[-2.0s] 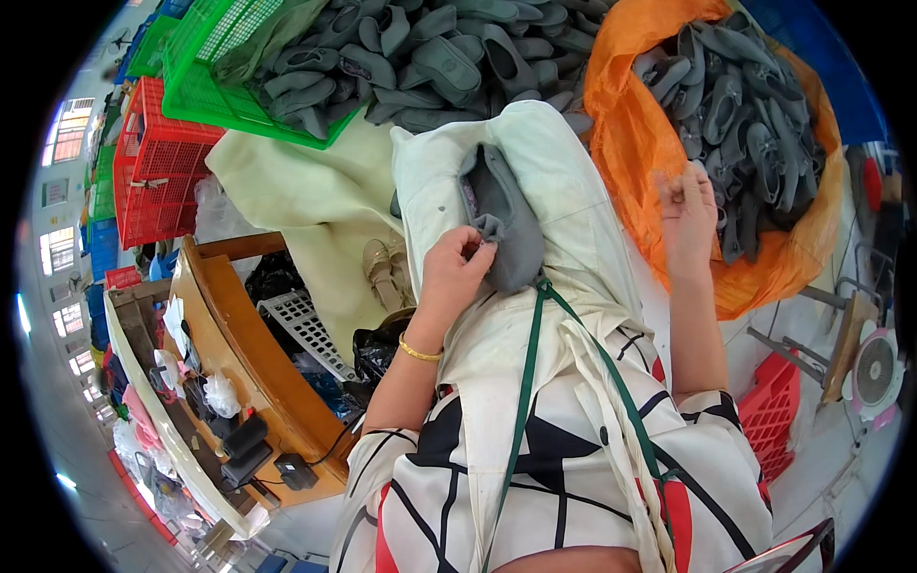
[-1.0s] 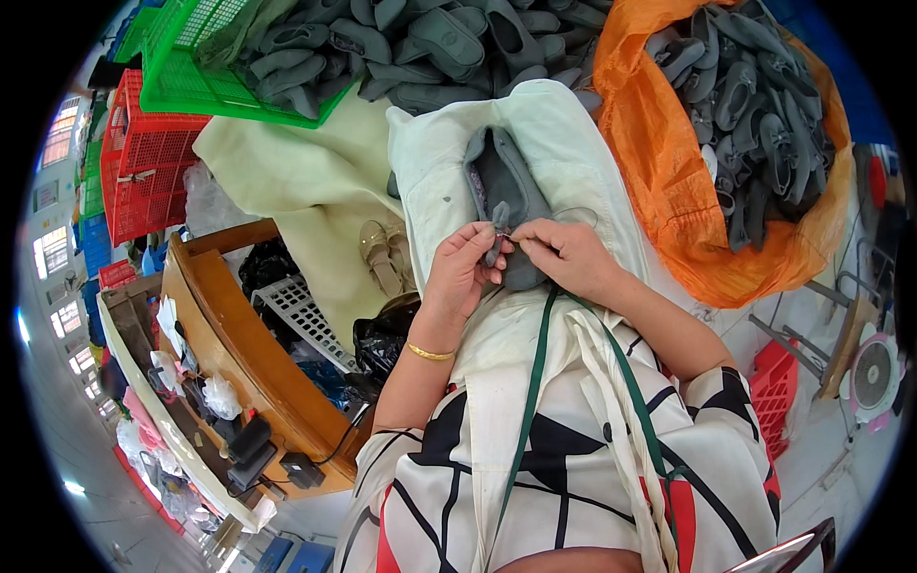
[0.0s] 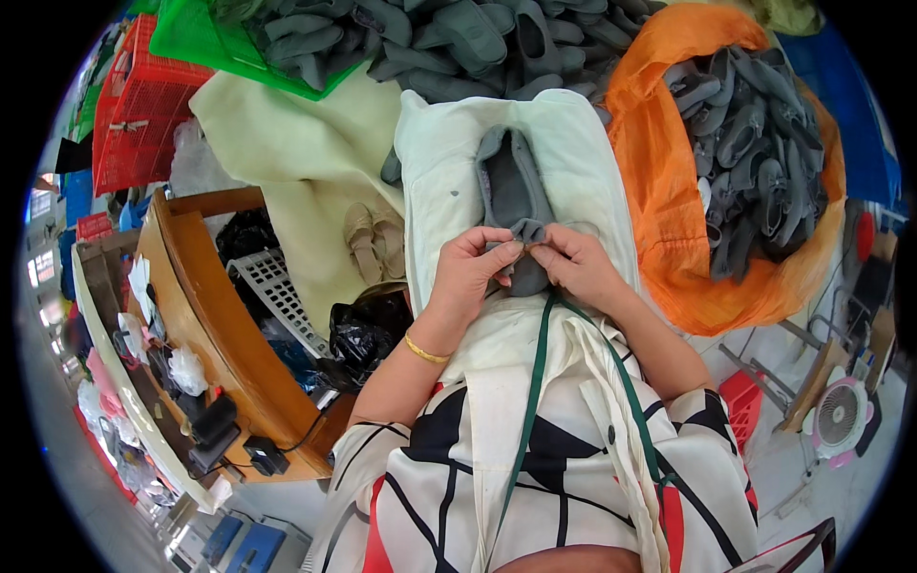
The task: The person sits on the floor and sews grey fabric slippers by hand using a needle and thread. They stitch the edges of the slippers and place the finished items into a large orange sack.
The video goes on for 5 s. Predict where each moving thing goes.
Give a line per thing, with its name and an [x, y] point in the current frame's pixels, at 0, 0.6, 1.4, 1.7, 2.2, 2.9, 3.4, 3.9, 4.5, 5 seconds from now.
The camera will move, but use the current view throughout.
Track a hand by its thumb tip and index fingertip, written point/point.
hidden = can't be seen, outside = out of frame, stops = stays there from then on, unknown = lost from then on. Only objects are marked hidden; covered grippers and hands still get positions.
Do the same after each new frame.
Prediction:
grey fabric slipper with bow: [513, 205] [510, 204] [511, 206] [513, 211] [510, 212] [505, 221] [504, 221] [504, 222] [504, 205] [507, 225]
sewing needle with thread: [527, 245] [526, 246] [644, 210] [693, 196] [539, 216] [517, 269] [513, 270] [511, 266] hidden hidden
left hand: [512, 245]/[510, 237] [520, 249]/[518, 243] [527, 265]/[526, 252] [519, 275]/[519, 260] [506, 271]/[508, 257] [497, 300]/[506, 281] [496, 297]/[507, 280] [499, 291]/[508, 279] [494, 298]/[507, 277] [496, 284]/[501, 270]
right hand: [536, 252]/[534, 255] [531, 244]/[527, 222] [535, 260]/[543, 262] [704, 202]/[698, 220] [557, 221]/[548, 221] [538, 275]/[531, 267] [534, 273]/[528, 269] [521, 265]/[520, 259] [496, 261]/[500, 258] [554, 156]/[551, 172]

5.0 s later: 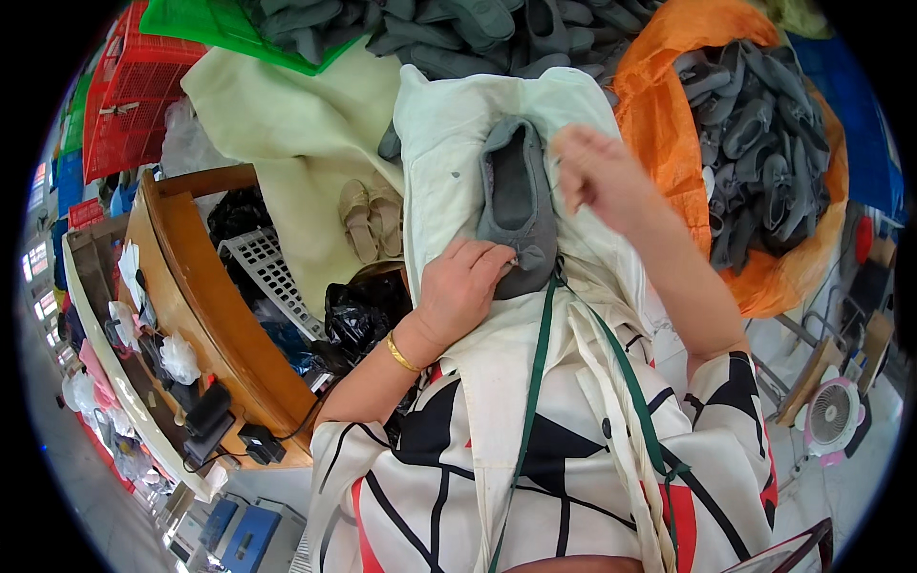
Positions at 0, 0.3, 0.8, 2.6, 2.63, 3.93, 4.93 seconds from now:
sewing needle with thread: hidden hidden [519, 256] hidden hidden [517, 212] [510, 177]
left hand: [502, 268]/[509, 253] [505, 269]/[511, 254] [498, 269]/[495, 255] [500, 278]/[504, 257] [500, 278]/[504, 257] [498, 271]/[506, 252] [502, 264]/[486, 256]
right hand: [570, 137]/[566, 153] [620, 123]/[611, 119] [542, 264]/[535, 257] [517, 251]/[518, 244] [516, 252]/[517, 247] [547, 221]/[530, 208] [512, 186]/[532, 196]

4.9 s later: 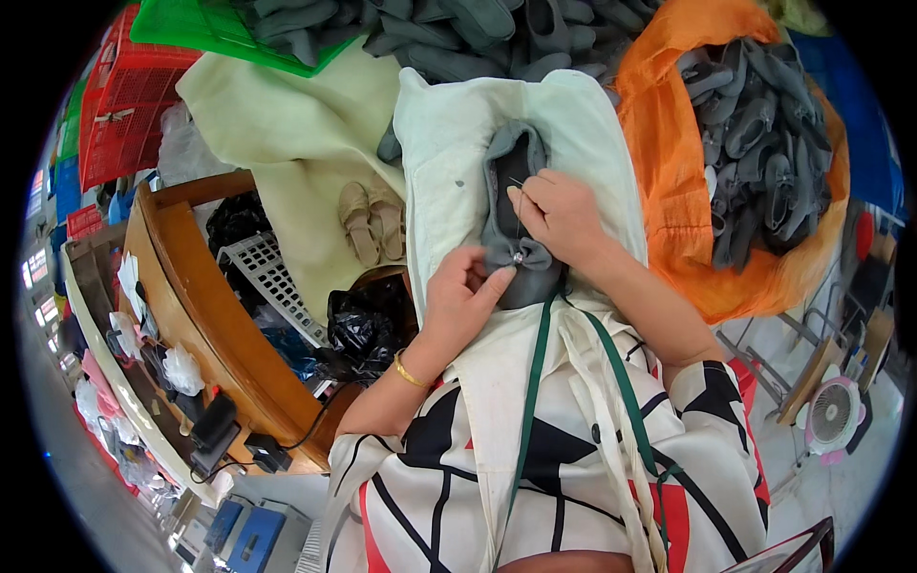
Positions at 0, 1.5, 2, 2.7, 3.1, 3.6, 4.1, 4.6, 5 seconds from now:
grey fabric slipper with bow: [510, 213] [463, 216] stops
sewing needle with thread: [514, 185] hidden [468, 183] [532, 120] [496, 189] [490, 166] [506, 191] [670, 160] [573, 175]
left hand: [506, 274]/[491, 264] [450, 195]/[431, 186] [452, 196]/[447, 185] [442, 156]/[444, 170] [445, 154]/[445, 169] [453, 151]/[449, 165] [449, 167]/[435, 143] [440, 181]/[423, 177] [448, 174]/[408, 189]
right hand: [517, 194]/[536, 205] [468, 188]/[466, 169] [473, 197]/[482, 184] [528, 141]/[546, 151] [500, 195]/[523, 190] [548, 121]/[537, 162] [567, 173]/[546, 207] [688, 161]/[680, 180] [658, 393]/[650, 384]

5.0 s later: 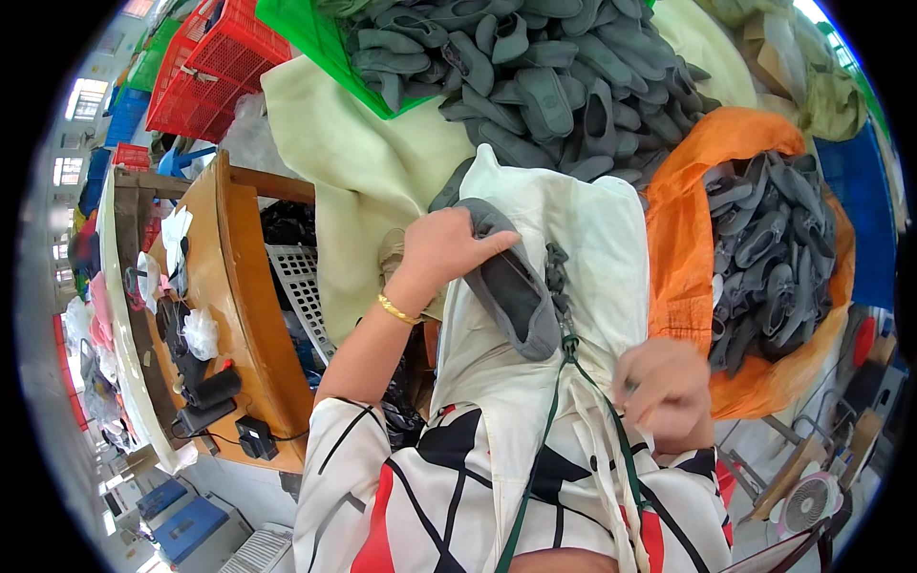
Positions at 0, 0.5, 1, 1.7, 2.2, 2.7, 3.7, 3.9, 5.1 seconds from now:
sewing needle with thread: [596, 261] [503, 266] [500, 254] [493, 248] [491, 242] [489, 235] [514, 177] [537, 182] [494, 192]
left hand: [499, 242]/[463, 246] [486, 236]/[476, 238] [484, 239]/[480, 238] [480, 235]/[480, 244] [479, 234]/[479, 242] [477, 234]/[479, 242] [479, 236]/[478, 245] [482, 241]/[474, 245] [485, 261]/[471, 226]
right hand: [635, 418]/[630, 414] [511, 277]/[510, 281] [512, 263]/[513, 260] [505, 257]/[506, 253] [505, 256]/[505, 252] [496, 242]/[502, 235] [518, 179]/[518, 182] [543, 179]/[538, 191] [499, 184]/[486, 201]

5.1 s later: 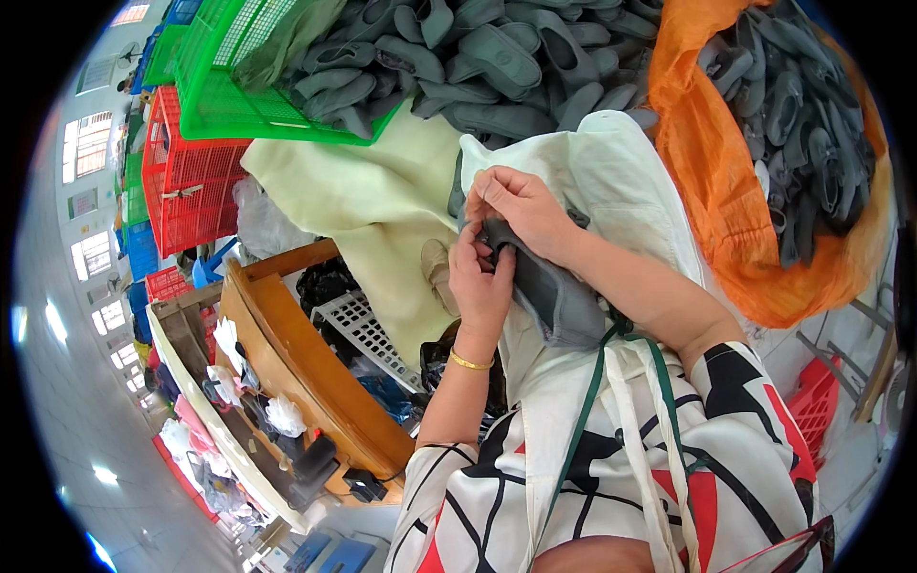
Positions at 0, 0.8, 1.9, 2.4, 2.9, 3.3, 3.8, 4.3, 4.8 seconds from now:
grey fabric slipper with bow: [540, 279] [564, 307] [577, 313] [579, 307] [584, 303] [585, 301] [583, 306] stops
sewing needle with thread: [477, 188] hidden hidden [603, 230] [692, 203] [783, 217] [736, 207] [698, 200] [667, 197]
left hand: [507, 251]/[478, 224] [585, 253]/[594, 229] [589, 263]/[584, 269] [580, 249]/[581, 255] [594, 259]/[589, 255] [593, 251]/[587, 239] [603, 258]/[593, 268] [584, 260]/[584, 263] [578, 254]/[581, 258]
right hand: [478, 177]/[474, 200] [582, 280]/[586, 281] [611, 247]/[609, 244] [622, 222]/[620, 227] [701, 198]/[699, 203] [784, 247]/[778, 250] [683, 437]/[677, 433] [608, 253]/[611, 251] [674, 191]/[669, 196]

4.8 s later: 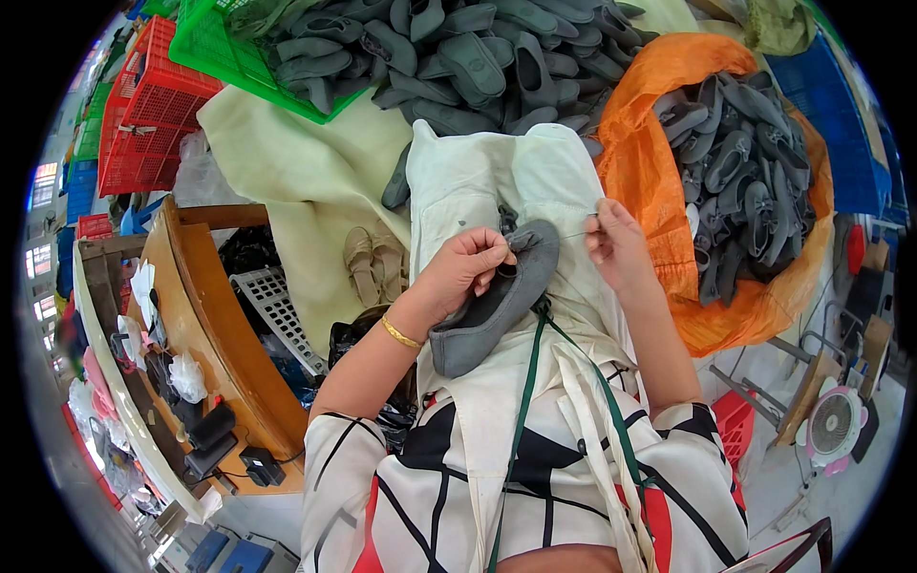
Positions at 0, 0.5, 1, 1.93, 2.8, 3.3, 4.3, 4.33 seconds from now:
grey fabric slipper with bow: [496, 299] [501, 305] [500, 308] [500, 299] [498, 298] [499, 301] [506, 257] [502, 258]
sewing needle with thread: [596, 211] [626, 214] [679, 170] hidden hidden hidden hidden hidden
thread snips on green strap: [542, 305] [542, 305] [542, 305] [589, 266] [539, 252] [570, 291] stops
left hand: [503, 247]/[504, 251] [516, 260]/[513, 253] [526, 253]/[521, 252] [514, 239]/[514, 243] [514, 242]/[513, 245] [519, 261]/[517, 260] [508, 304]/[505, 297] [506, 303]/[506, 294]
right hand: [603, 206]/[598, 210] [632, 207]/[630, 211] [681, 177]/[673, 179] [588, 279]/[585, 260] [540, 260]/[551, 251] [552, 255]/[559, 254] [575, 233]/[568, 243] [571, 235]/[568, 246]

